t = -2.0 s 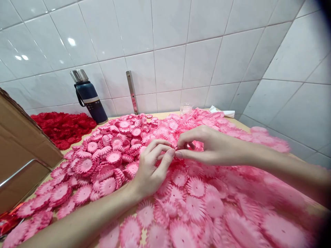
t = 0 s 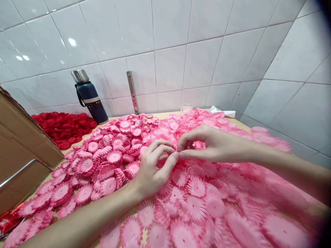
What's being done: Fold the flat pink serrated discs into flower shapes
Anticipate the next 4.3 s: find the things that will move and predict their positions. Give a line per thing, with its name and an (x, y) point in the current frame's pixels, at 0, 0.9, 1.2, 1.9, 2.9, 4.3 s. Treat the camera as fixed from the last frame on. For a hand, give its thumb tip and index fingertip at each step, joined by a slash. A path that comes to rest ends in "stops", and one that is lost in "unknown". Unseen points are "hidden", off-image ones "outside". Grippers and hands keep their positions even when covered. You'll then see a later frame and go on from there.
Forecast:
left hand: (178, 155)/(180, 157) (177, 155)/(180, 156) (177, 155)/(180, 156) (176, 154)/(178, 156) (173, 155)/(179, 154) (174, 156)/(181, 150)
right hand: (182, 157)/(180, 158) (182, 158)/(182, 160) (183, 158)/(184, 161) (185, 152)/(179, 152) (188, 147)/(180, 148) (187, 148)/(181, 149)

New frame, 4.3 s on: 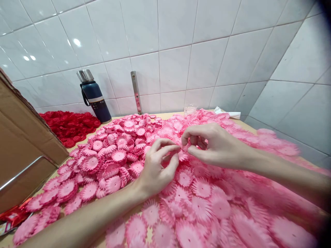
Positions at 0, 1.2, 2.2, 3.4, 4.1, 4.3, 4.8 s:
pink serrated disc stack: (183, 152) (179, 145) (186, 157) (197, 165) (202, 172) (202, 166) (181, 149)
left hand: (179, 156)/(186, 150) (174, 153)/(178, 143) (182, 159)/(181, 148) (194, 174)/(204, 159) (199, 180)/(211, 166) (197, 173)/(212, 160) (185, 158)/(182, 138)
right hand: (192, 148)/(187, 149) (194, 142)/(183, 136) (212, 147)/(216, 150) (204, 175)/(196, 175) (204, 173)/(195, 178) (205, 169)/(194, 172) (186, 156)/(178, 159)

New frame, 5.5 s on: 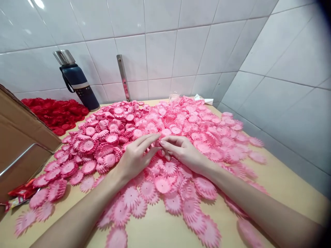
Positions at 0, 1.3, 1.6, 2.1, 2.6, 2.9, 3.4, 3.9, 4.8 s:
pink serrated disc stack: (159, 141) (164, 144) (164, 143) (160, 142) (154, 137) (156, 139) (156, 141) (162, 146) (163, 146)
left hand: (157, 147)/(161, 137) (160, 152)/(168, 142) (159, 150)/(167, 142) (160, 146)/(160, 135) (157, 139)/(155, 132) (157, 142)/(159, 135) (157, 142)/(158, 138) (162, 148)/(164, 145) (163, 149)/(165, 146)
right hand: (160, 143)/(160, 149) (165, 148)/(165, 151) (164, 149)/(163, 150) (161, 143)/(160, 148) (157, 138)/(155, 139) (159, 138)/(158, 139) (159, 141)/(157, 142) (165, 147)/(163, 150) (164, 149)/(163, 153)

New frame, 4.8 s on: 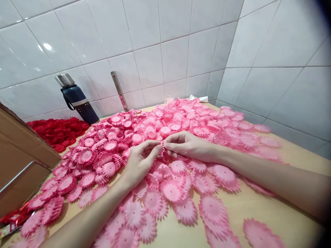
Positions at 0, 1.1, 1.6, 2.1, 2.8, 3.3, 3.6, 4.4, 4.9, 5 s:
left hand: (163, 149)/(164, 146) (164, 151)/(165, 155) (165, 150)/(164, 158) (166, 153)/(164, 158) (163, 149)/(164, 156) (165, 152)/(164, 156) (162, 149)/(163, 155) (168, 154)/(165, 157) (162, 152)/(164, 157) (163, 152)/(165, 156)

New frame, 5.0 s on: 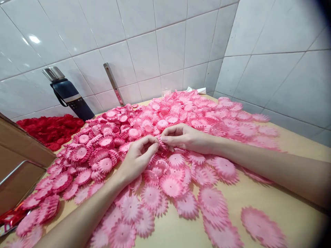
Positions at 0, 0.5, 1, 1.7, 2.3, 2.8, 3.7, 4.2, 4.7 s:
right hand: (163, 140)/(163, 145) (158, 137)/(165, 145) (161, 144)/(164, 146) (161, 138)/(164, 141) (161, 139)/(165, 143) (160, 139)/(165, 144) (161, 146)/(170, 146) (161, 145)/(165, 148) (161, 142)/(165, 147)

